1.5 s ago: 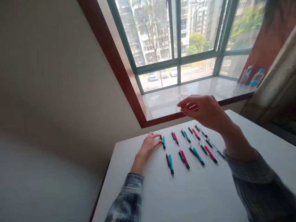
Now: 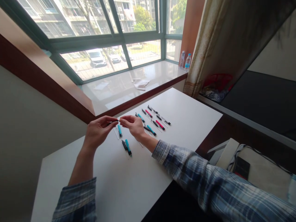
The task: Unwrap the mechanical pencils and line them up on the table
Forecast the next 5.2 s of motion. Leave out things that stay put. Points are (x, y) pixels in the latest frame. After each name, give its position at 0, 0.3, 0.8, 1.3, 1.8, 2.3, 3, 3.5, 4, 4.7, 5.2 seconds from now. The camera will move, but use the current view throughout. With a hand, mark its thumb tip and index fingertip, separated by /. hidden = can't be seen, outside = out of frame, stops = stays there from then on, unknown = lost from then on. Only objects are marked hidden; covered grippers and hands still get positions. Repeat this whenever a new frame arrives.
black pencil grip section: (112, 121) (113, 120) (57, 109) (29, 118) (32, 118) (31, 117) (30, 114) (39, 116) (40, 118) (12, 102) (82, 158)
small silver pencil tip: (119, 119) (119, 117) (69, 101) (52, 110) (49, 108) (49, 110) (48, 108) (54, 109) (57, 112) hidden hidden
left hand: (121, 123)/(118, 120) (122, 121)/(119, 118) (75, 107)/(72, 102) (52, 115)/(51, 110) (51, 114)/(56, 111) (55, 114)/(53, 109) (57, 112)/(60, 105) (60, 114)/(64, 107) (64, 116)/(67, 108) (36, 107)/(10, 82) (87, 158)/(84, 152)
right hand: (118, 119)/(120, 118) (120, 115)/(121, 115) (59, 98)/(72, 98) (53, 110)/(57, 103) (48, 112)/(51, 101) (34, 110)/(63, 113) (33, 112)/(70, 118) (43, 111)/(71, 117) (44, 110)/(73, 118) (28, 103)/(61, 121) (100, 129)/(103, 131)

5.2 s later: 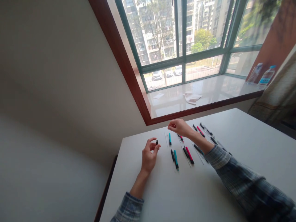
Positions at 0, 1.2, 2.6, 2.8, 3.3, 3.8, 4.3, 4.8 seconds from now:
teal pencil barrel: (170, 139) (167, 141) (156, 142) (157, 145) (158, 145) (157, 144) stops
black pencil grip section: (157, 142) (158, 151) (152, 148) stops
left hand: (160, 144)/(157, 139) (161, 151)/(164, 151) (160, 144)/(160, 145) stops
right hand: (168, 127)/(169, 130) (171, 134)/(170, 134) (163, 132)/(162, 132) (168, 135)/(167, 132) (168, 134)/(168, 136) (161, 136)/(160, 138) (160, 140)/(157, 140) (161, 142)/(158, 140)

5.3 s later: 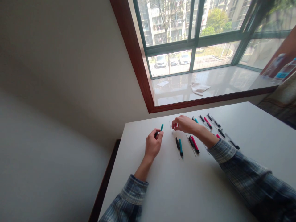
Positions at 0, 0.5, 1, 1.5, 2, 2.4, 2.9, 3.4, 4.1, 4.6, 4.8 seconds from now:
teal pencil barrel: (162, 128) (161, 128) (163, 131) (163, 135) (161, 141) stops
small metal spring: (173, 133) (173, 133) (173, 133) (173, 133) (173, 133) (173, 133) (173, 131) (163, 131) (161, 130) (159, 128) (159, 129)
left hand: (163, 132)/(163, 134) (163, 131)/(163, 134) (164, 134)/(164, 135) (165, 136)/(165, 138) (153, 134)/(157, 132) (153, 135)/(157, 131) (155, 133)/(157, 130) (164, 133)/(165, 130) (162, 131)/(162, 131) (159, 130)/(159, 130) (159, 131)/(159, 131)
right hand: (176, 129)/(174, 130) (168, 129)/(168, 127) (166, 131)/(165, 130) (165, 131)/(163, 129) (165, 135)/(162, 136) (173, 129)/(171, 130) (174, 132)/(173, 133) (165, 132)/(165, 132) (171, 129)/(170, 130) (175, 127)/(170, 125) (176, 129)/(172, 126)

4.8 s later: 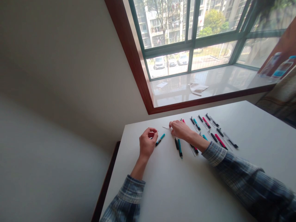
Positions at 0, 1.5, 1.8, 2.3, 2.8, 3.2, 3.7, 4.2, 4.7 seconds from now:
teal pencil barrel: (160, 140) (160, 140) (160, 140) (160, 140) (160, 140) (160, 140) (160, 139) (161, 133) (161, 133)
thin pencil refill tube: (167, 128) (161, 127) (161, 127) (161, 127) (160, 130) (159, 126) (162, 122) (161, 118) (160, 121)
left hand: (158, 133)/(157, 133) (156, 131)/(155, 131) (156, 131)/(155, 131) (156, 131)/(155, 131) (157, 131)/(153, 126) (157, 130)/(154, 128) (162, 139)/(160, 140) (161, 134)/(161, 134) (162, 134)/(161, 134)
right hand: (174, 130)/(170, 127) (167, 123)/(165, 124) (167, 123)/(165, 124) (167, 124)/(165, 125) (164, 128)/(162, 129) (164, 129)/(162, 129) (164, 125)/(162, 126) (160, 122)/(159, 122) (159, 125)/(158, 124)

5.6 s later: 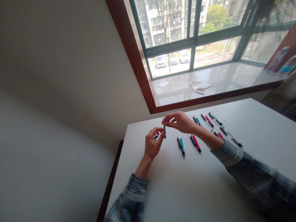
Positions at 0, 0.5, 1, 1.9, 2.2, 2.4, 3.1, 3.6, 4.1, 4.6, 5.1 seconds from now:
teal pencil barrel: (165, 131) (164, 131) (164, 130) (165, 129) (162, 130) (162, 132) (165, 140) (167, 134) (166, 132) (167, 131) (161, 127)
black pencil grip section: (156, 136) (156, 136) (156, 137) (152, 130) (155, 130) (154, 127) (146, 123) (150, 125) (154, 125) (154, 126) (150, 125)
thin pencil refill tube: (163, 121) (163, 121) (163, 120) (161, 119) (159, 122) (158, 123) (155, 130) (156, 128) hidden hidden hidden
left hand: (166, 131)/(165, 131) (166, 131)/(165, 131) (165, 131)/(164, 130) (156, 131)/(155, 130) (159, 130)/(157, 128) (155, 128)/(154, 124) (146, 123)/(145, 118) (150, 125)/(149, 120) (154, 126)/(153, 122) (155, 127)/(155, 126) (151, 125)/(149, 124)
right hand: (162, 125)/(162, 125) (163, 125)/(162, 126) (163, 128)/(163, 127) (163, 127)/(162, 126) (161, 130)/(161, 130) (161, 131)/(160, 130) (161, 137)/(159, 137) (161, 132)/(160, 132) (160, 131)/(160, 127) stops

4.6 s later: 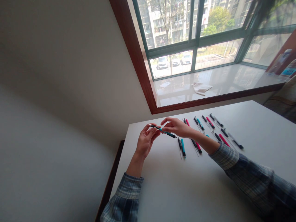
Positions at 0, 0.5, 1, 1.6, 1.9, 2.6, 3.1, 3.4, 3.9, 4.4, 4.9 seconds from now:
teal pencil barrel: (168, 133) (163, 128) (160, 127) stops
black pencil grip section: (155, 127) (151, 126) (149, 125) stops
left hand: (156, 128)/(156, 127) (153, 126)/(151, 125) (151, 126)/(149, 124) stops
right hand: (162, 130)/(161, 127) (161, 131)/(163, 128) (163, 125)/(164, 132) (163, 129)/(165, 129) (163, 125)/(166, 132) (164, 123)/(167, 131) (162, 127)/(165, 130) (163, 125)/(167, 131) (164, 127)/(166, 127) (164, 128)/(165, 128) (164, 123)/(167, 133)

